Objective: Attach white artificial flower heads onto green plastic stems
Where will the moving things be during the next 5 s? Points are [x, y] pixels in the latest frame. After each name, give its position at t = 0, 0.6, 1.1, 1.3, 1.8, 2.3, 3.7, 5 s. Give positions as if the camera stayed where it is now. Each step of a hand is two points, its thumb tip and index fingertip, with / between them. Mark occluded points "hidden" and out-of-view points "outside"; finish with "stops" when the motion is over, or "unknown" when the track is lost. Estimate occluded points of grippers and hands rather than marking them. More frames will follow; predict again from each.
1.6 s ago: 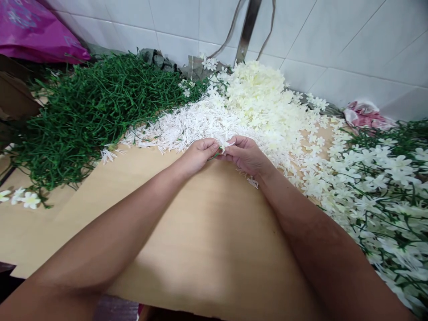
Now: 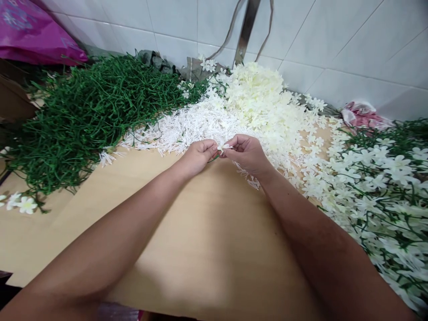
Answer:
right hand: [218, 153]/[228, 151] [220, 156]/[228, 150] [220, 159]/[230, 153] [219, 162]/[228, 155] [221, 162]/[227, 156] [221, 160]/[228, 154] [225, 156]/[229, 154] [220, 160]/[230, 153]

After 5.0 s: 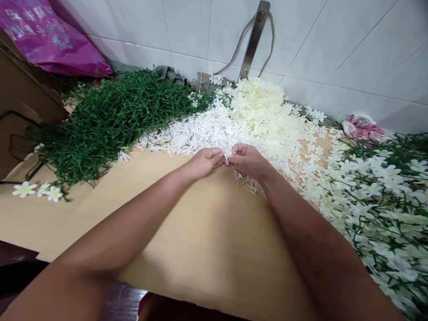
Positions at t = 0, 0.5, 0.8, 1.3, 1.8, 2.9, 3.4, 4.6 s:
green plastic stem: [221, 163] [206, 163] [193, 180] [202, 185] stops
white flower head: [227, 158] [213, 164] [204, 168] [211, 172] stops
white flower head: hidden hidden hidden [211, 114] [224, 107] [224, 151] [227, 147] [230, 143]
left hand: [227, 154]/[216, 164] [217, 150]/[211, 161] [199, 172]/[201, 177] [213, 119]/[212, 118] [224, 110]/[222, 111] [223, 148]/[222, 147] [228, 147]/[225, 145] [228, 143]/[225, 146]
right hand: [224, 161]/[233, 156] [237, 149]/[241, 147] [238, 165]/[229, 164] [247, 139]/[248, 141] [250, 137]/[253, 135] [232, 150]/[229, 155] [228, 149]/[229, 146] [226, 150]/[231, 142]

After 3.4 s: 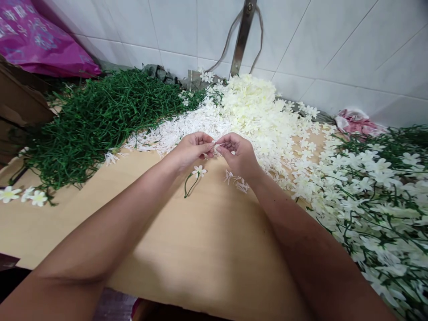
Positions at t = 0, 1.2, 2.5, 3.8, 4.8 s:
green plastic stem: [191, 185] [191, 185] [191, 185] [191, 185] [201, 161]
white flower head: [199, 171] [199, 171] [199, 171] [199, 171] [207, 161]
left hand: [216, 145]/[213, 143] [215, 142]/[212, 144] [213, 145]/[210, 149] [215, 142]/[213, 145] [205, 160]/[202, 166]
right hand: [217, 148]/[217, 145] [211, 148]/[219, 140] [220, 144]/[225, 149] [216, 145]/[222, 138] [215, 151]/[220, 148]

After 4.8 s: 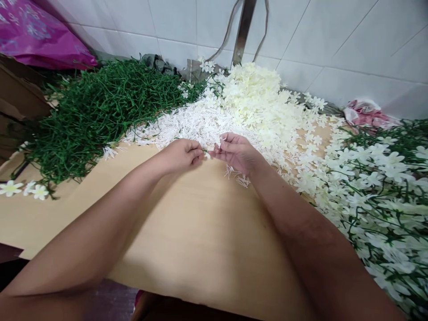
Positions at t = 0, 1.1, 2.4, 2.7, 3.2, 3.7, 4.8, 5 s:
green plastic stem: [200, 155] [207, 152] [208, 144] [208, 145] [208, 150] [207, 156] [206, 164] [207, 161]
white flower head: [219, 143] [215, 142] [220, 139] [215, 141] [214, 143] [212, 149] [209, 153] [208, 150]
left hand: [204, 154]/[202, 161] [204, 141]/[204, 128] [208, 134]/[203, 145] [210, 136]/[206, 147] [210, 137]/[206, 148] [210, 143]/[205, 150] [210, 150]/[205, 154] [210, 149]/[205, 152]
right hand: [214, 144]/[220, 142] [211, 142]/[219, 141] [220, 141]/[225, 138] [213, 144]/[219, 142] [209, 144]/[218, 143] [206, 152]/[216, 150] [203, 158]/[214, 154] [202, 155]/[213, 153]

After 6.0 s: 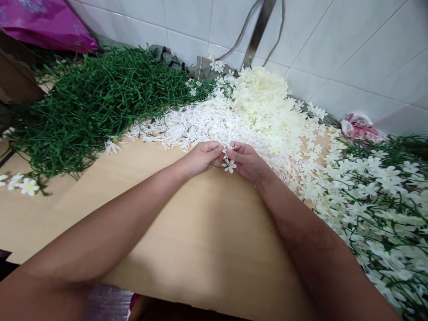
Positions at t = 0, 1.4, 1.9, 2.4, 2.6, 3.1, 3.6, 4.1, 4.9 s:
white plastic stamen: hidden hidden hidden hidden [216, 114] [220, 136] [223, 133] [214, 135] [274, 122]
left hand: [233, 146]/[221, 159] [217, 130]/[224, 146] [228, 154]/[229, 164] [227, 162]/[230, 166] [230, 156]/[231, 165] [226, 137]/[216, 140] [217, 135]/[212, 127] [208, 133]/[207, 132] [218, 145]/[222, 147]

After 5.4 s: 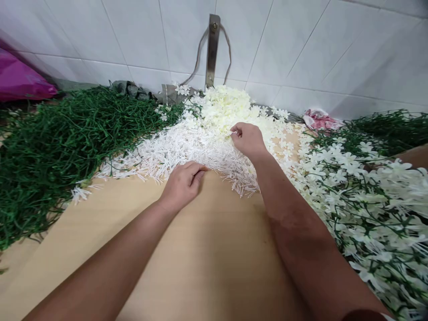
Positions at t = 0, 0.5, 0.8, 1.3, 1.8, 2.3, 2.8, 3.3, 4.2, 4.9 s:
white plastic stamen: [233, 133] [197, 155] [196, 158] [210, 144] [198, 153] [192, 158] stops
white flower head: hidden [193, 159] [185, 157] [184, 159] [190, 161] stops
left hand: [203, 172]/[209, 173] [198, 162]/[195, 158] [188, 158]/[184, 162] [183, 155]/[180, 163] [190, 158]/[186, 167] [193, 160]/[188, 167] stops
right hand: [234, 134]/[229, 134] [196, 157]/[202, 162] [195, 162]/[198, 163] [209, 145]/[211, 146] [194, 155]/[195, 152] [194, 157]/[194, 157] [197, 157]/[197, 158] [196, 158]/[194, 162] [198, 156]/[198, 160] [195, 158]/[198, 158]

